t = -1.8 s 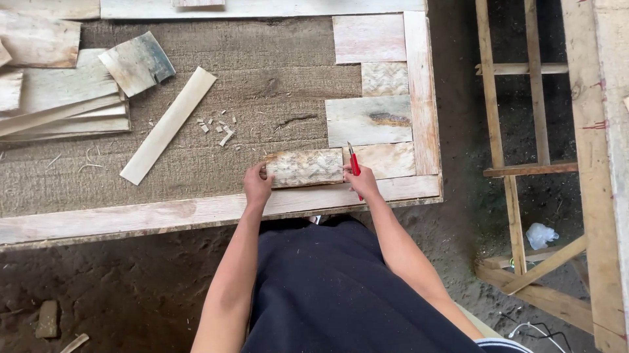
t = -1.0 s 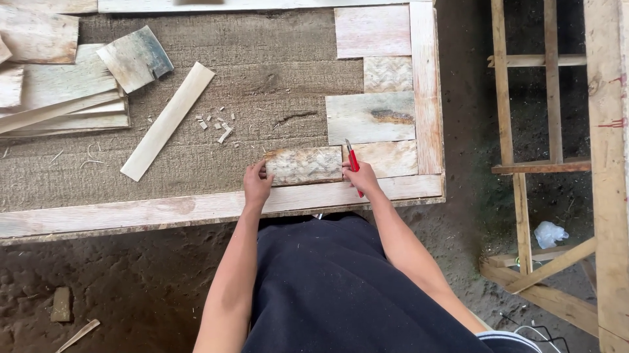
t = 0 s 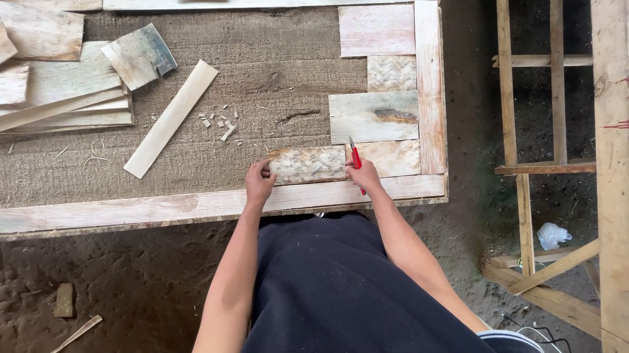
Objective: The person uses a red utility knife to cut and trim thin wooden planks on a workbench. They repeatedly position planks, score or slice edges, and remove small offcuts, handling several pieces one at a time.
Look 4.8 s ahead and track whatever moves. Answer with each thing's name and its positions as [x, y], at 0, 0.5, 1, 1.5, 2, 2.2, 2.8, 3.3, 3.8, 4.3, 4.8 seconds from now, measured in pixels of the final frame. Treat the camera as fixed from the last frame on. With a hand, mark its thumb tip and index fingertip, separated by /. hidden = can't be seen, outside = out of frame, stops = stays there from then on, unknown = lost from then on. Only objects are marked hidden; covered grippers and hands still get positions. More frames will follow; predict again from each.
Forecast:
red utility knife: [357, 161] [356, 161] [356, 161] [356, 161] [356, 162] [356, 162] [356, 162] [356, 162] [356, 161] [355, 162] [346, 153]
left hand: [276, 177]/[268, 160] [274, 177]/[267, 162] [270, 176]/[267, 163] [270, 176]/[268, 164] [270, 177]/[268, 164] [270, 176]/[268, 163] [271, 177]/[267, 164] [271, 176]/[267, 163] [271, 176]/[266, 163] [271, 176]/[264, 163] [257, 181]/[258, 173]
right hand: [347, 170]/[346, 164] [347, 171]/[344, 165] [347, 171]/[344, 165] [347, 171]/[345, 165] [347, 171]/[344, 165] [347, 171]/[344, 165] [347, 171]/[345, 164] [346, 171]/[345, 164] [347, 171]/[345, 163] [346, 170]/[344, 163] [335, 158]/[334, 155]

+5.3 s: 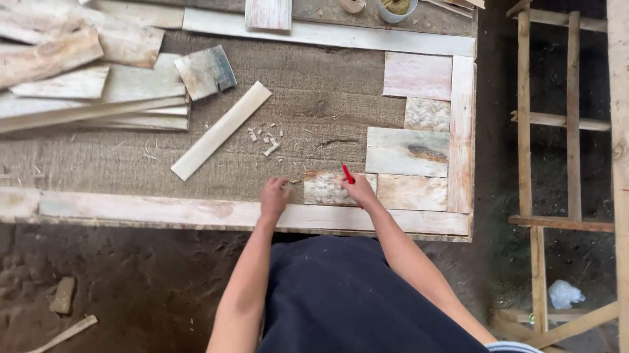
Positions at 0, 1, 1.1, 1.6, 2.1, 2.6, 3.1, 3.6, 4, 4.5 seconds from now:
red utility knife: [350, 177] [330, 190] [327, 188] [330, 193] [335, 192] [330, 191] [324, 191] [294, 183] [273, 172] [277, 173]
long pale wooden strip: [221, 130] [217, 130] [216, 129] [297, 143] [250, 131] [266, 146] [194, 132] [196, 143] [188, 169] [190, 167]
left hand: [289, 190]/[288, 181] [221, 143]/[207, 124] [221, 140]/[211, 125] [291, 154]/[289, 151] [247, 140]/[247, 138] [266, 154]/[266, 147] [194, 142]/[195, 138] [191, 153]/[196, 140] [193, 186]/[192, 158] [181, 113]/[175, 98]
right hand: [338, 185]/[339, 183] [320, 188]/[320, 191] [317, 185]/[317, 188] [320, 188]/[319, 191] [326, 190]/[325, 190] [320, 189]/[320, 189] [315, 190]/[313, 191] [283, 181]/[283, 183] [269, 178]/[266, 176] [269, 176]/[268, 173]

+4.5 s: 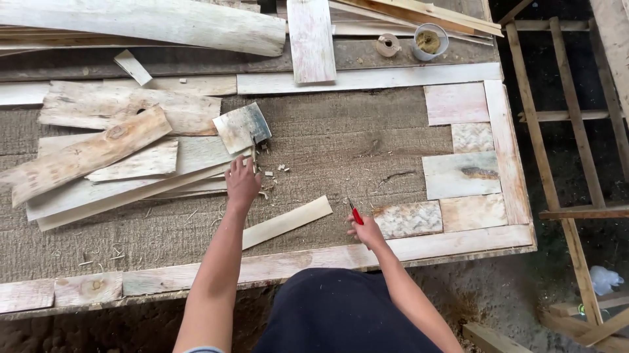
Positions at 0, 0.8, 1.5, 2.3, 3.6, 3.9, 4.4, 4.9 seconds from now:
red utility knife: [358, 219] [357, 203] [357, 198] [347, 78] [382, 200] [366, 216] [358, 215] [357, 215]
wide pink-streaked wooden plank: [312, 40] [312, 40] [312, 40] [312, 40] [327, 160] [313, 174] [303, 172] [304, 176]
left hand: [258, 176]/[251, 163] [264, 186]/[259, 173] [266, 208]/[258, 191] [264, 213]/[258, 194] [269, 202]/[261, 190] [290, 177]/[287, 169] [289, 180]/[279, 166] [302, 191]/[292, 183]
right hand: [352, 223]/[347, 220] [353, 210]/[350, 212] [352, 200]/[350, 203] [334, 70]/[339, 74] [367, 197]/[368, 195] [349, 213]/[354, 209] [342, 212]/[344, 209] [340, 216]/[340, 211]

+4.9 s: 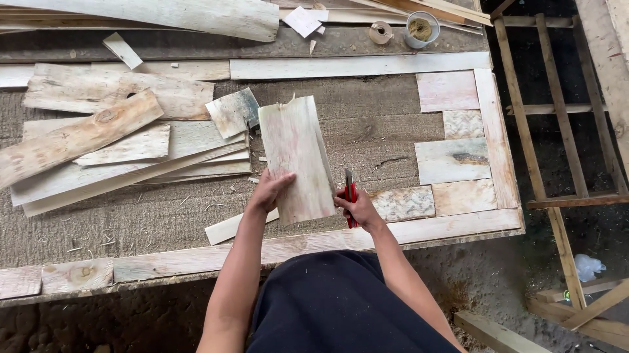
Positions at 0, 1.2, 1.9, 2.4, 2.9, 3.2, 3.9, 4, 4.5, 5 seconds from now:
red utility knife: [351, 198] [354, 164] [357, 168] [355, 169] [356, 173] [355, 169] [323, 132] [322, 132] [319, 130] [324, 149]
wide pink-streaked wooden plank: [297, 159] [313, 179] [314, 188] [314, 192] [310, 169] [309, 165] [306, 159] stops
left hand: [295, 174]/[285, 166] [306, 196]/[299, 184] [309, 203]/[304, 192] [307, 206]/[303, 195] [309, 183]/[294, 169] [312, 177]/[290, 165] [317, 159]/[313, 137] stops
right hand: [333, 199]/[333, 195] [339, 167]/[342, 161] [344, 160]/[345, 162] [342, 163]/[341, 164] [340, 165]/[340, 166] [345, 168]/[344, 164] [320, 137]/[325, 144] [319, 138]/[324, 145] [316, 139]/[320, 144] [321, 160]/[324, 164]

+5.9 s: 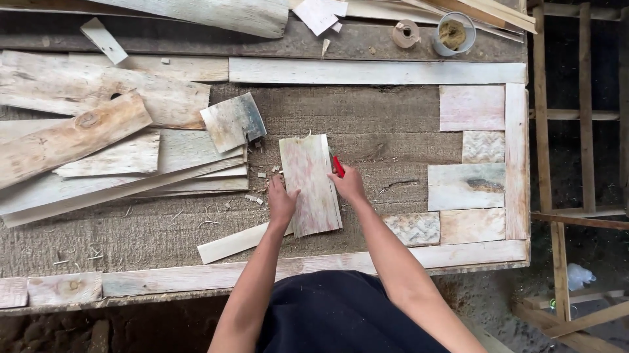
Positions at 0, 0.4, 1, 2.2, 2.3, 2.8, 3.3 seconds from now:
red utility knife: [338, 168] [352, 178] [362, 180] [346, 181] [338, 191] [327, 206] [333, 206]
wide pink-streaked wooden plank: [310, 185] [298, 184] [299, 207] [261, 212] [266, 207] [284, 196] [290, 197]
thin narrow wooden offcut: hidden [346, 186] [333, 224] [274, 96] stops
left hand: [300, 191]/[282, 177] [284, 187]/[284, 181] [287, 208]/[280, 190] [257, 216]/[250, 198] [261, 210]/[253, 194] [279, 202]/[268, 189] [284, 212]/[275, 189]
right hand: [327, 178]/[332, 176] [340, 180]/[344, 179] [343, 176]/[347, 175] [325, 180]/[328, 178] [314, 191]/[320, 188] [306, 210]/[312, 203] [315, 207]/[317, 204]

